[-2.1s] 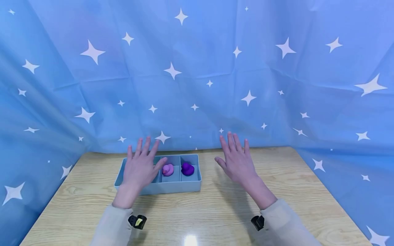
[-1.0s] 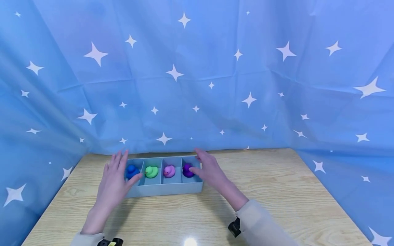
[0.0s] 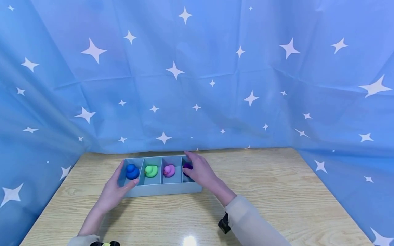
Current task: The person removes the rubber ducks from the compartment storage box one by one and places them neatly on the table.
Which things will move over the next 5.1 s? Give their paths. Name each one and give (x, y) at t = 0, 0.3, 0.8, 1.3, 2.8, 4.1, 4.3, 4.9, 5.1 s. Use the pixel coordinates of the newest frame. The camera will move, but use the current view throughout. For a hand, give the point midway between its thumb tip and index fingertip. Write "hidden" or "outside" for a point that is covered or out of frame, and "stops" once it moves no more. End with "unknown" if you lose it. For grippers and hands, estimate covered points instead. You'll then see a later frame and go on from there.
purple rubber duck: (187, 168) (187, 168) (187, 168) (187, 170) (189, 169) (218, 175) stops
right hand: (188, 160) (189, 162) (188, 164) (188, 169) (190, 164) (223, 175) stops

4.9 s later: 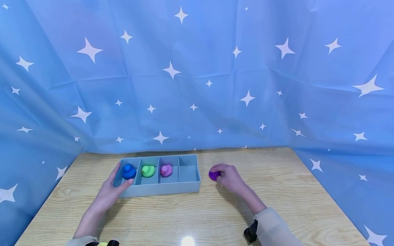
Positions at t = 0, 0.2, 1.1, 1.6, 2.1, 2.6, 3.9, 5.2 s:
right hand: (220, 176) (220, 176) (207, 157) (184, 161) (173, 164) (170, 166) (167, 163) (166, 171)

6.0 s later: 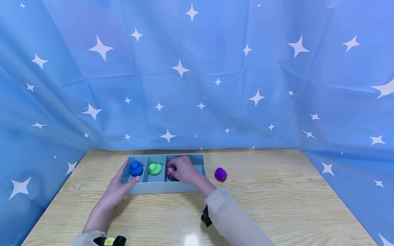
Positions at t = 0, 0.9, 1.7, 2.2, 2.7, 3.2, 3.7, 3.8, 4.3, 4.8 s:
pink rubber duck: (171, 171) (183, 164) (226, 170) (237, 176) stops
right hand: (173, 169) (186, 164) (230, 171) (242, 177) (242, 177) (243, 177) (242, 176) (242, 176) (243, 175) (240, 166)

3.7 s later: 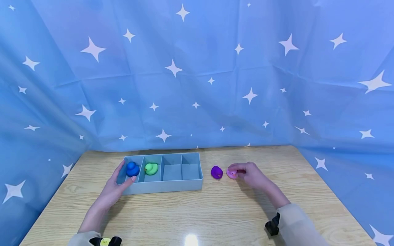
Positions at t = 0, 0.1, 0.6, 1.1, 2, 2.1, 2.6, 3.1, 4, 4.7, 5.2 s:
right hand: (238, 173) (238, 173) (238, 173) (235, 163) (200, 164) (196, 166) (175, 166) (164, 168) (155, 170) stops

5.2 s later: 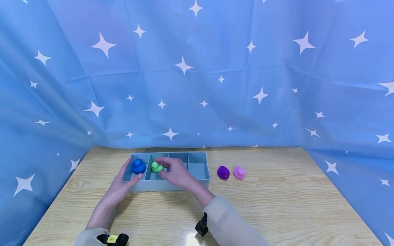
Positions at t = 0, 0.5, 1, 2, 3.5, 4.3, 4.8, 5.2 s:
right hand: (161, 167) (162, 165) (164, 164) (175, 164) (160, 161) (155, 164) stops

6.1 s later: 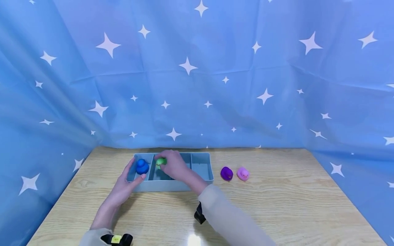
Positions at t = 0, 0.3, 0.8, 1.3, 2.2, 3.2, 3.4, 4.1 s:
green rubber duck: (161, 161) (171, 158) (219, 152) (251, 164) (257, 176) (258, 174) (258, 174) hidden
right hand: (162, 162) (173, 157) (222, 152) (255, 163) (260, 174) (263, 174) (261, 170) (229, 161)

